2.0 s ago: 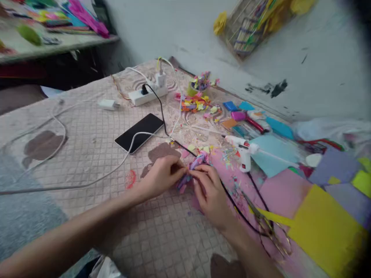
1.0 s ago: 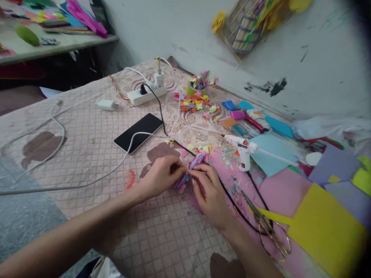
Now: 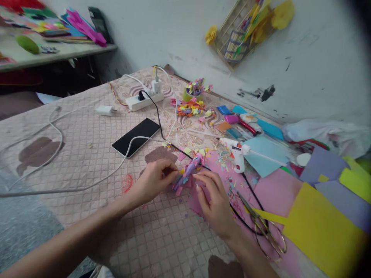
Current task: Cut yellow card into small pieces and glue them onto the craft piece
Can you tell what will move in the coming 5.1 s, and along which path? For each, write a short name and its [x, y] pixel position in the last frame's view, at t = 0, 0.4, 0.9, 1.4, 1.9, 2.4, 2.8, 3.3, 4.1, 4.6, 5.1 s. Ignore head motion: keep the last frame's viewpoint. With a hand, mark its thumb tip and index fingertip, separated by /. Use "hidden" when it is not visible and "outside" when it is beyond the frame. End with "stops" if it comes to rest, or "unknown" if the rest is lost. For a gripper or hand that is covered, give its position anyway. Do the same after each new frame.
yellow card strip: [270, 217] [270, 217] [270, 217] [270, 218] [261, 209] [255, 223] [258, 240] [254, 229] [252, 232] [267, 234] [247, 217]
left hand: [178, 172]/[179, 176] [163, 173]/[157, 178] [213, 248]/[202, 262] outside [254, 274]/[247, 271] [252, 253]/[257, 225] [244, 250]/[245, 252] [261, 268]/[256, 256] outside/[248, 255] [256, 262]/[246, 240] [257, 258]/[248, 252]
right hand: [201, 187]/[193, 176] [217, 220]/[208, 209] [231, 254]/[220, 243] [294, 239]/[285, 227] [284, 221]/[283, 224] [298, 254]/[292, 255] [275, 259]/[272, 260] [263, 251]/[257, 249] [273, 258]/[265, 258] [331, 276]/[310, 272] [267, 276]/[260, 256]

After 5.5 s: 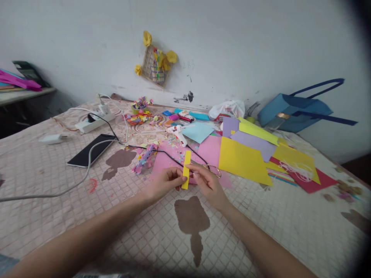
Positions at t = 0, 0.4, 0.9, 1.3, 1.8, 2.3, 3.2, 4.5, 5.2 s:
gold-handled scissors: [209, 169] [209, 169] [205, 169] [207, 167] [211, 165] [203, 170] [192, 185] stops
yellow card strip: [186, 170] [190, 165] [185, 167] [188, 163] [191, 156] [187, 160] [176, 150] stops
left hand: [189, 178]/[186, 182] [191, 184]/[188, 179] [186, 174]/[183, 178] [188, 166]/[186, 171] [191, 163]/[190, 166] [190, 164]/[187, 169] [177, 152]/[174, 156] stops
right hand: [195, 175]/[187, 165] [199, 171]/[191, 163] [207, 166]/[210, 167] [206, 168]/[210, 171] [199, 168]/[196, 168] [192, 173]/[194, 177] [189, 184]/[191, 194] stops

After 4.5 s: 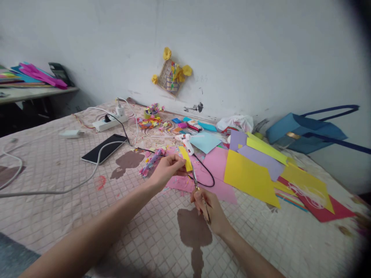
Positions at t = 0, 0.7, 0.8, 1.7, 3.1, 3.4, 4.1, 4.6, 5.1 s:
gold-handled scissors: [199, 194] [199, 193] [199, 193] [199, 194] [226, 176] [231, 178] stops
yellow card strip: [187, 159] [186, 159] [186, 159] [186, 158] [195, 171] [200, 182] [204, 174] stops
left hand: [186, 161]/[184, 164] [186, 160]/[184, 164] [187, 160]/[184, 164] [187, 159]/[184, 164] [195, 175]/[191, 177] [201, 187]/[197, 188] [201, 187]/[198, 188] [199, 186]/[195, 185] [201, 182]/[198, 188]
right hand: [195, 192]/[193, 204] [195, 192]/[195, 204] [194, 192]/[194, 204] [193, 193]/[196, 205] [225, 174]/[227, 176] [202, 180]/[203, 186] [202, 180]/[204, 184] [204, 179]/[201, 185] [201, 181]/[200, 183]

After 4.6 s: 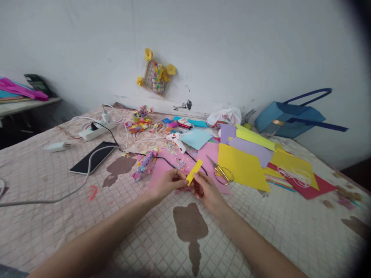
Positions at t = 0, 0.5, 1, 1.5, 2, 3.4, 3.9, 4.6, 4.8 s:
gold-handled scissors: [220, 171] [220, 171] [220, 171] [220, 171] [220, 171] [220, 168] [196, 183] [193, 187] [193, 186]
yellow card strip: [194, 172] [196, 172] [197, 173] [199, 174] [199, 176] [191, 167] [180, 153] [186, 162] [187, 162]
left hand: [190, 182]/[186, 182] [192, 179]/[190, 185] [193, 186]/[188, 190] [191, 177]/[190, 187] [193, 185]/[188, 191] [183, 169]/[180, 173] [173, 159]/[172, 163] [180, 166]/[176, 170] [180, 166]/[176, 170]
right hand: [194, 175]/[193, 181] [192, 177]/[192, 180] [195, 175]/[194, 180] [193, 179]/[192, 180] [192, 179]/[192, 183] [220, 169]/[226, 173] [193, 186]/[197, 195] [191, 185]/[195, 198] [190, 185]/[194, 199]

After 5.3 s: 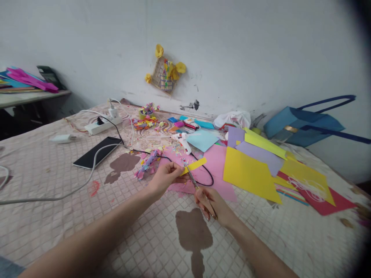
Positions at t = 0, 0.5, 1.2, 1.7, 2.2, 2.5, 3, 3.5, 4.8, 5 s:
gold-handled scissors: [199, 192] [199, 191] [198, 192] [205, 183] [208, 182] [205, 184] [208, 183] [207, 183] [201, 193] [202, 193]
yellow card strip: [195, 164] [194, 165] [193, 166] [191, 176] stops
small folded yellow card piece: hidden hidden hidden [192, 191] [194, 187] [193, 193] [193, 186] [192, 191] [182, 164] [184, 165]
left hand: [187, 169]/[182, 172] [187, 168]/[182, 172] [187, 168]/[181, 172] [196, 187]/[192, 192] [195, 182]/[192, 186] [196, 188]/[190, 192] [195, 184]/[191, 187] [197, 188]/[191, 191] [182, 165]/[181, 169] [184, 169]/[182, 172]
right hand: [197, 189]/[199, 204] [196, 190]/[200, 206] [194, 192]/[199, 205] [196, 187]/[196, 191] [199, 184]/[199, 189] [196, 189]/[198, 194] [197, 185]/[199, 191] [196, 187]/[198, 192] [206, 184]/[195, 208] [206, 184]/[196, 208]

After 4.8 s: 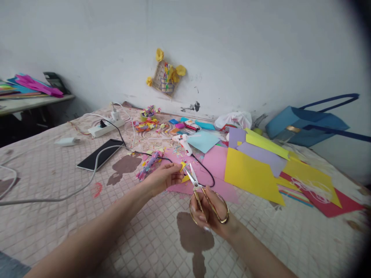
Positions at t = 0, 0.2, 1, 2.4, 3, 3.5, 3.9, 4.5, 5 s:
gold-handled scissors: [201, 194] [202, 194] [201, 194] [220, 177] [223, 178] stops
yellow card strip: [186, 178] [186, 178] [186, 178] [191, 177] [194, 177] stops
small folded yellow card piece: [183, 165] [185, 166] [186, 172] hidden [198, 190] [197, 188] stops
left hand: [182, 167]/[181, 170] [185, 170]/[182, 173] [187, 175]/[184, 179] [187, 178]/[181, 180] [193, 181]/[189, 181] [198, 190]/[201, 184] [199, 191]/[198, 190] [198, 192]/[195, 185] [199, 193]/[197, 192]
right hand: [207, 185]/[196, 209] [207, 185]/[197, 209] [203, 187]/[198, 208] [222, 175]/[225, 177] [205, 183]/[204, 186] [201, 186]/[202, 191] [202, 184]/[203, 191] [199, 187]/[199, 193] [200, 186]/[200, 193]

